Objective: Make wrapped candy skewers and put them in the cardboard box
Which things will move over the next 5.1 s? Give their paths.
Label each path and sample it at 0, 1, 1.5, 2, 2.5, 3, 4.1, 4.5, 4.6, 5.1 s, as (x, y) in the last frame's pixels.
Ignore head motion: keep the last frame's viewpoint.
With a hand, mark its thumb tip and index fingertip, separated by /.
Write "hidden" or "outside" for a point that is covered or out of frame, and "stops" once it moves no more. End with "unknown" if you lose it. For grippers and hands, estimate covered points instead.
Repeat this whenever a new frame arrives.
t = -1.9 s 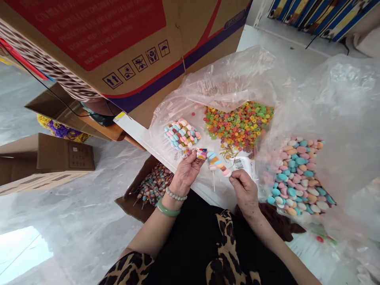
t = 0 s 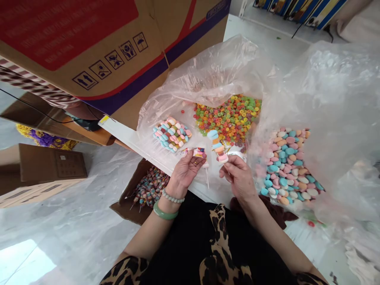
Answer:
pastel marshmallow candy skewer: (218, 148) (212, 163) (210, 166) (196, 166) (189, 164) (217, 161) (213, 153) (215, 151) (216, 150) (211, 154)
clear printed candy wrapper: (194, 153) (186, 151) (182, 150) (178, 164) (179, 165) (187, 158) (193, 161) (199, 159) stops
left hand: (193, 149)/(197, 152) (183, 147)/(186, 148) (179, 147)/(179, 148) (184, 163)/(187, 162) (188, 169)/(189, 170) (186, 155)/(188, 158) (199, 155)/(196, 157) (210, 161)/(209, 162) (209, 160)/(208, 163) (209, 157)/(207, 160)
right hand: (224, 163)/(224, 165) (231, 176)/(223, 175) (229, 175)/(224, 178) (204, 172)/(202, 173) (197, 172)/(195, 173) (224, 178)/(225, 177) (219, 168)/(221, 168) (220, 165)/(222, 165) (221, 166)/(223, 166) (220, 169)/(221, 169)

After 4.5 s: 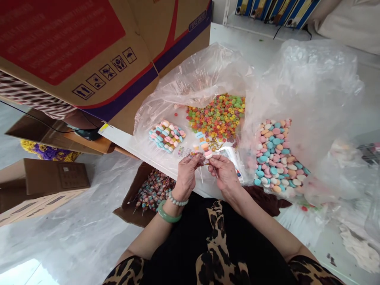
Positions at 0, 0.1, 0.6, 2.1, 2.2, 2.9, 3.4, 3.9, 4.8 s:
pastel marshmallow candy skewer: (204, 146) (205, 145) (201, 148) (210, 160) (209, 160) (211, 161) (208, 161) (204, 164) (202, 163)
clear printed candy wrapper: (191, 154) (191, 154) (190, 154) (187, 150) (185, 150) (178, 150) (183, 152) stops
left hand: (201, 155)/(201, 157) (200, 154)/(199, 158) (199, 152)/(199, 155) (183, 149)/(185, 148) (184, 149)/(182, 148) (187, 151)/(185, 154) (185, 148)/(182, 151) (187, 147)/(185, 149) (186, 149)/(186, 151)
right hand: (210, 158)/(212, 159) (210, 158)/(213, 159) (209, 161)/(211, 162) (225, 169)/(223, 173) (225, 170)/(222, 173) (222, 172)/(223, 175) (219, 171)/(221, 174) (217, 174)/(216, 176) (217, 174)/(213, 176)

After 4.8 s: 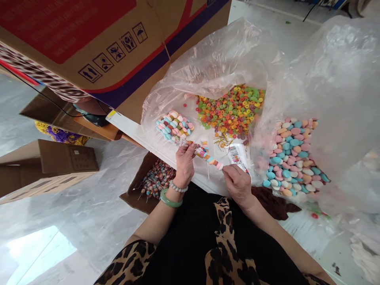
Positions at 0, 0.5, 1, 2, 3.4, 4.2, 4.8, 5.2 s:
pastel marshmallow candy skewer: (210, 159) (212, 157) (208, 154) (205, 149) (208, 146) (205, 149) stops
clear printed candy wrapper: (189, 145) (197, 143) (199, 139) (192, 134) (197, 133) (190, 139) (194, 143) (191, 138)
left hand: (195, 143)/(194, 146) (200, 144)/(201, 148) (205, 147)/(209, 149) (189, 133)/(197, 135) (203, 143)/(208, 146) (190, 134)/(195, 139) (200, 141)/(202, 145) (197, 138)/(201, 138)
right hand: (226, 172)/(221, 173) (224, 169)/(223, 171) (215, 168)/(218, 167) (220, 161)/(215, 164) (218, 156)/(217, 159) (217, 159)/(219, 161) (219, 160)/(214, 162) (213, 161)/(217, 161)

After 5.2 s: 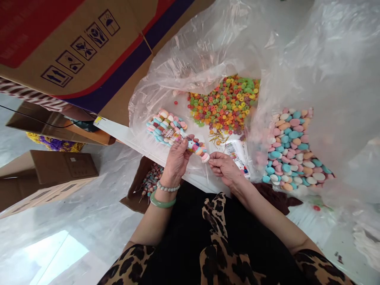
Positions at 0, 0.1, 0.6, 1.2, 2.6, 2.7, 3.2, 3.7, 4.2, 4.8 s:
clear printed candy wrapper: (183, 139) (184, 140) (185, 140) (183, 143) (186, 136) (185, 136) (192, 140) (193, 141) (181, 137) (181, 137)
left hand: (188, 139)/(193, 138) (189, 140)/(195, 138) (187, 139)/(189, 140) (187, 141)/(190, 144) (190, 139)/(192, 137) (190, 139)/(191, 138) (195, 139)/(197, 141) (199, 142)/(201, 143) (187, 138)/(185, 139) (189, 139)/(189, 139)
right hand: (208, 161)/(212, 161) (207, 161)/(212, 161) (214, 155)/(215, 158) (212, 158)/(208, 159) (204, 160)/(208, 163) (205, 158)/(208, 161) (205, 153)/(207, 157) (207, 150)/(208, 155) (212, 161)/(210, 166) (212, 160)/(210, 164)

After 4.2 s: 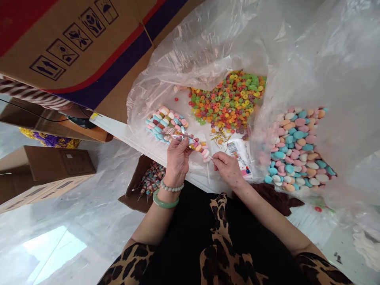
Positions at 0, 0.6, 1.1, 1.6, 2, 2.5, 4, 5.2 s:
clear printed candy wrapper: (183, 135) (182, 135) (187, 135) (188, 133) (183, 134) (185, 138) (190, 143) (193, 135)
left hand: (189, 137)/(187, 137) (191, 138)/(191, 137) (192, 138)/(193, 140) (196, 140)/(197, 144) (185, 129)/(190, 131) (185, 132)/(187, 134) (193, 136)/(192, 138) (206, 142)/(204, 141)
right hand: (214, 160)/(212, 165) (214, 159)/(212, 163) (213, 157)/(211, 161) (212, 157)/(209, 160) (211, 156)/(210, 161) (211, 156)/(210, 161) (214, 156)/(212, 161) (209, 156)/(211, 157)

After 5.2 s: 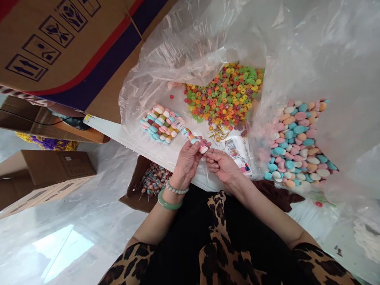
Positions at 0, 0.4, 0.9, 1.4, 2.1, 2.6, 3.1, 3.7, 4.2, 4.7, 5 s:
pastel marshmallow candy skewer: (195, 140) (196, 134) (192, 137) (182, 132) (183, 151) (180, 155) (166, 167) (188, 157) (192, 148) (206, 145) (209, 144)
clear printed candy wrapper: (189, 134) (191, 130) (189, 134) (181, 131) (182, 150) (178, 154) (164, 166) (188, 155) (193, 146) (207, 143) (210, 142)
left hand: (202, 141)/(201, 140) (199, 140)/(199, 138) (199, 138)/(201, 139) (201, 141)/(196, 144) (202, 165)/(205, 166) (207, 170)/(216, 161) unknown
right hand: (205, 155)/(208, 156) (210, 150)/(209, 155) (205, 148)/(205, 155) (207, 153)/(206, 159) (211, 172)/(202, 164) (207, 177)/(208, 180) (192, 186)/(186, 179) (201, 174)/(202, 164) (226, 153)/(221, 155) (208, 159)/(204, 162) (209, 161)/(203, 163)

